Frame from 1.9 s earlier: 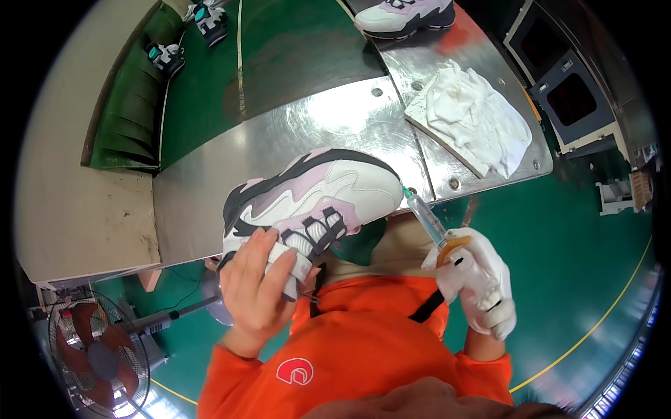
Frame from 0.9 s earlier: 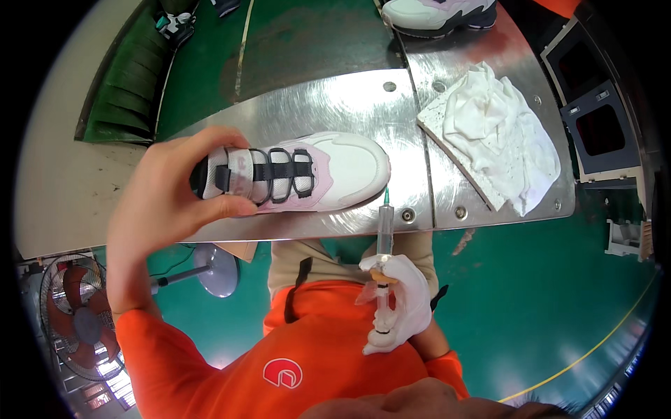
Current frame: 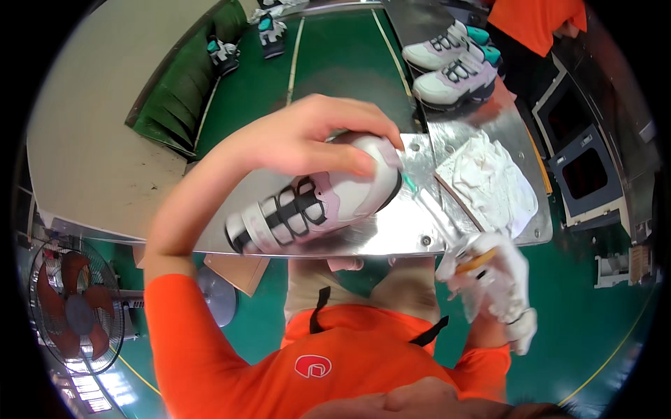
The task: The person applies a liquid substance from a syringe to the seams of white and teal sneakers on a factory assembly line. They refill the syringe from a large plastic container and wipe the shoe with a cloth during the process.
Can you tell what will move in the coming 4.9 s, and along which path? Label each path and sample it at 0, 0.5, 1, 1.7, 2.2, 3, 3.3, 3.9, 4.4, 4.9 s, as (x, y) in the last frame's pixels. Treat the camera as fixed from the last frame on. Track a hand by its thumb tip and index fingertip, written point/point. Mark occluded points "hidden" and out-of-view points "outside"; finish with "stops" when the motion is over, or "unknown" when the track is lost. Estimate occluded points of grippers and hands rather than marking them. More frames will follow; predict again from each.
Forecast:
syringe with teal needle: (453, 239) (325, 155) (331, 140) (392, 192) (386, 162) (380, 177) (361, 177) (373, 175) (398, 152) (411, 141)
white and teal sneaker: (320, 199) (258, 186) (272, 189) (282, 194) (291, 199) (279, 200) (279, 200) (276, 200) (278, 199) (269, 194)
left hand: (372, 175)/(386, 150) (220, 141)/(236, 119) (218, 144)/(231, 129) (291, 195)/(273, 175) (303, 201)/(283, 185) (288, 185)/(278, 166) (287, 185)/(277, 165) (292, 187)/(277, 164) (292, 188)/(277, 165) (282, 174)/(274, 161)
right hand: (476, 269)/(464, 238) (363, 163)/(336, 152) (365, 148)/(343, 136) (349, 231)/(368, 192) (338, 198)/(361, 171) (343, 230)/(345, 193) (329, 234)/(327, 196) (340, 231)/(337, 201) (342, 195)/(360, 165) (365, 181)/(383, 146)

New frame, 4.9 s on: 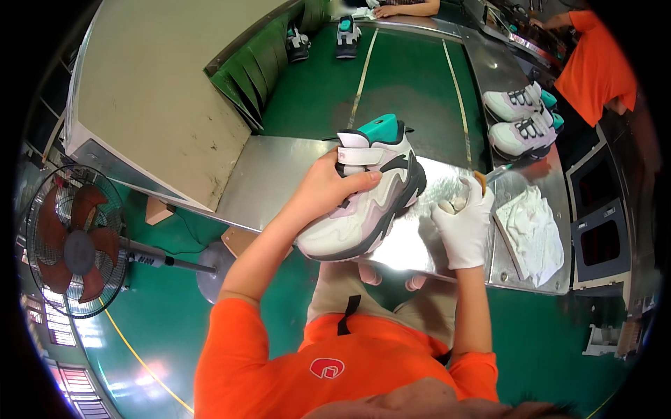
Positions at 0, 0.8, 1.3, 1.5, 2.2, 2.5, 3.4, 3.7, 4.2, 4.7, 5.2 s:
syringe with teal needle: (486, 180) (520, 256) (522, 248) (515, 262) (513, 283) (524, 272) (507, 248) (434, 218) (422, 213) (431, 215) (451, 225)
white and teal sneaker: (364, 191) (432, 54) (377, 54) stops
white and teal sneaker: (516, 103) (516, 103) (530, 104) (515, 102) (409, 169) (404, 175) (355, 225) (352, 221) (349, 219) (353, 221) (356, 228)
left hand: (379, 176)/(364, 160) (433, 58)/(407, 42) (515, 123)/(504, 94) (503, 124)/(487, 88) (418, 238)/(417, 206) (378, 174)/(414, 144) (334, 249)/(342, 239) (337, 243)/(347, 235) (339, 241)/(350, 232) (338, 245)/(350, 235) (333, 251)/(341, 245)
right hand: (439, 204)/(461, 178) (473, 279)/(512, 257) (479, 272)/(527, 243) (477, 292)/(515, 257) (481, 328)/(511, 277) (501, 315)/(526, 264) (523, 270)/(515, 233) (498, 225)/(443, 211) (486, 212)/(424, 212) (506, 220)/(442, 212) (508, 232)/(460, 225)

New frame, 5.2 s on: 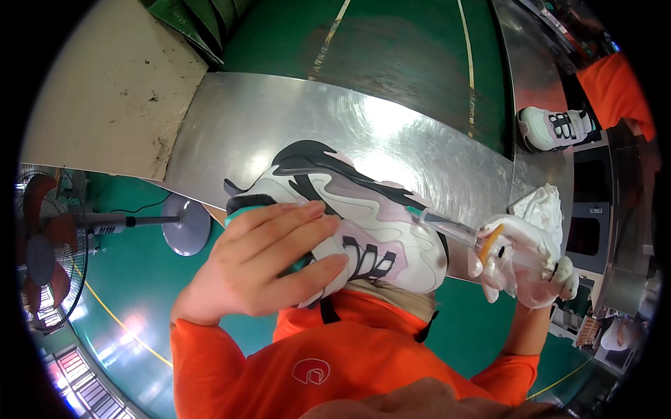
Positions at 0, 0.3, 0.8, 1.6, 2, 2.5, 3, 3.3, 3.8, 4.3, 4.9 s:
syringe with teal needle: (474, 238) (483, 251) (489, 270) (484, 302) (481, 308) (453, 294) (427, 281) (421, 280) (491, 289) (509, 232) (540, 188)
white and teal sneaker: (348, 224) (350, 226) (363, 236) (373, 242) (379, 241) (414, 224) (411, 206) (428, 216) (418, 215) (393, 199) (354, 172)
left hand: (317, 259)/(331, 259) (317, 264)/(324, 258) (319, 276)/(334, 277) (342, 287)/(344, 284) (347, 288)/(347, 283) (358, 251)/(379, 204) (368, 228)/(381, 164) (429, 229)/(440, 168) (475, 235)/(487, 194) (392, 107)/(396, 53) (288, 94)/(287, 86)
right hand: (545, 281)/(480, 231) (537, 308)/(485, 244) (534, 303)/(480, 258) (516, 361)/(481, 287) (505, 369)/(476, 294) (435, 356)/(450, 295) (395, 351)/(425, 292) (390, 346)/(419, 289) (479, 353)/(484, 282) (531, 288)/(499, 222) (557, 249)/(545, 188)

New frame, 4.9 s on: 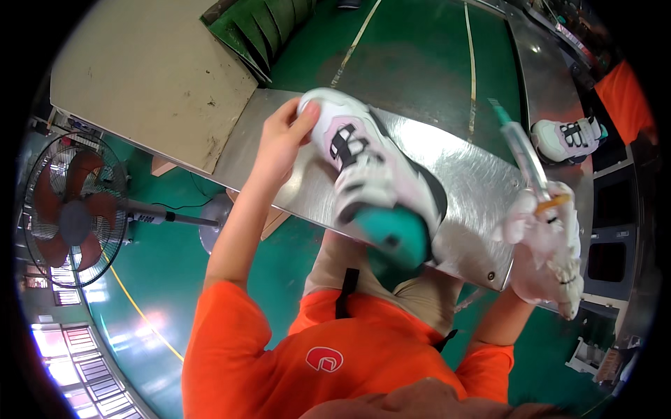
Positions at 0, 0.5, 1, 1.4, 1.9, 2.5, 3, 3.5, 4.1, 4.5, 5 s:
syringe with teal needle: (539, 183) (489, 220) (489, 193) (482, 185) (472, 175) (474, 175) (498, 184) (511, 183) (515, 191) (483, 197) (467, 189)
left hand: (323, 108)/(323, 104) (388, 180)/(364, 132) (388, 184)/(363, 143) (391, 185)/(365, 140) (373, 162)/(356, 138) (389, 181)/(365, 142) (395, 189)/(368, 144) (396, 190)/(369, 145) (392, 180)/(367, 137) (379, 163)/(362, 133) (391, 182)/(366, 138)
right hand: (560, 242)/(545, 184) (430, 256)/(462, 220) (426, 210)/(450, 192) (423, 203)/(451, 186) (416, 193)/(447, 175) (419, 194)/(448, 175) (437, 197)/(466, 174) (443, 193)/(475, 172) (452, 195)/(485, 177) (429, 223)/(450, 191) (409, 228)/(427, 194)

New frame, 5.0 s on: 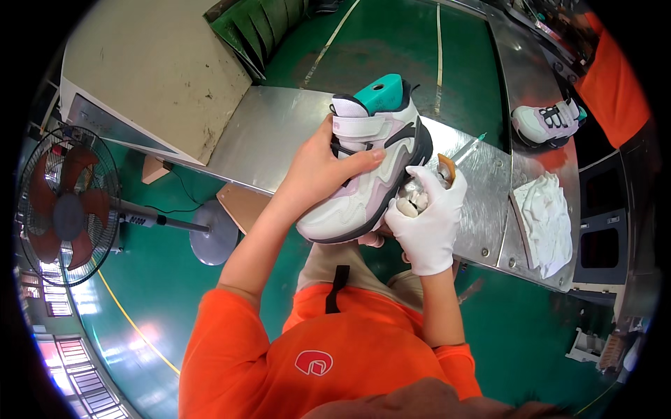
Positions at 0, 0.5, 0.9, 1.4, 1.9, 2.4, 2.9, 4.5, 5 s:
syringe with teal needle: (452, 164) (455, 167) (463, 168) (459, 159) (460, 159) (464, 170) (456, 157) (523, 237) (527, 229)
white and teal sneaker: (367, 162) (366, 165) (368, 163) (366, 161) (364, 162) (360, 156) (364, 158) outside outside
white and teal sneaker: (547, 124) (547, 124) (547, 124) (547, 124) (547, 124) (547, 124) (547, 124) (549, 119) (466, 134)
left hand: (380, 157)/(356, 123) (383, 159)/(356, 126) (385, 159)/(357, 123) (376, 152)/(353, 123) (378, 154)/(353, 123) (367, 141)/(349, 122) (372, 148)/(355, 124) (552, 144)/(548, 115) (472, 165)/(449, 112)
right hand: (400, 205)/(415, 171) (398, 206)/(417, 171) (407, 206)/(422, 176) (403, 203)/(417, 164) (408, 203)/(414, 171) (415, 209)/(421, 178) (407, 202)/(413, 164) (483, 244)/(523, 228) (489, 251)/(527, 225)

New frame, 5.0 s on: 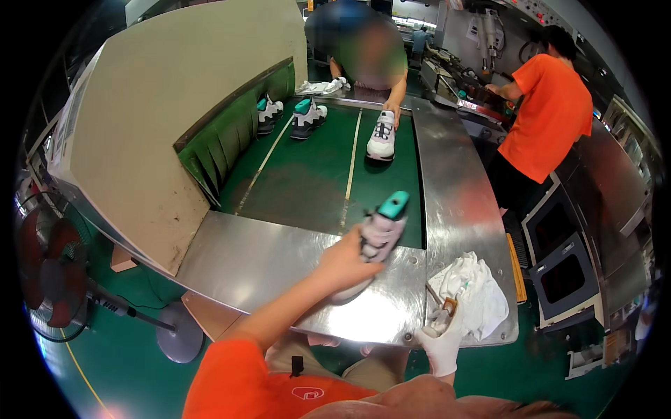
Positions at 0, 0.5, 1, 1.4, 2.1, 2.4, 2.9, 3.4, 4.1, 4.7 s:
syringe with teal needle: (451, 304) (446, 300) (455, 301) hidden hidden hidden hidden (462, 304) (462, 316) (477, 308)
white and teal sneaker: (371, 246) (335, 268) (329, 266) (324, 272) (324, 272) (324, 272) (324, 272) (324, 272) (322, 309) (314, 318)
left hand: (384, 268)/(362, 226) (355, 302)/(316, 266) (376, 324)/(335, 283) (335, 338)/(345, 316) (102, 304)/(106, 309) (100, 298)/(109, 302) (103, 303)/(99, 299) (198, 311)/(202, 300) (271, 322)/(285, 312) (279, 331)/(289, 326)
right hand: (416, 332)/(453, 300) (411, 327)/(451, 297) (424, 317)/(452, 292) (427, 329)/(464, 297) (465, 285)/(476, 268) (465, 279)/(480, 264) (473, 285)/(493, 271) (435, 313)/(471, 290) (443, 358)/(464, 310) (471, 333)/(474, 303)

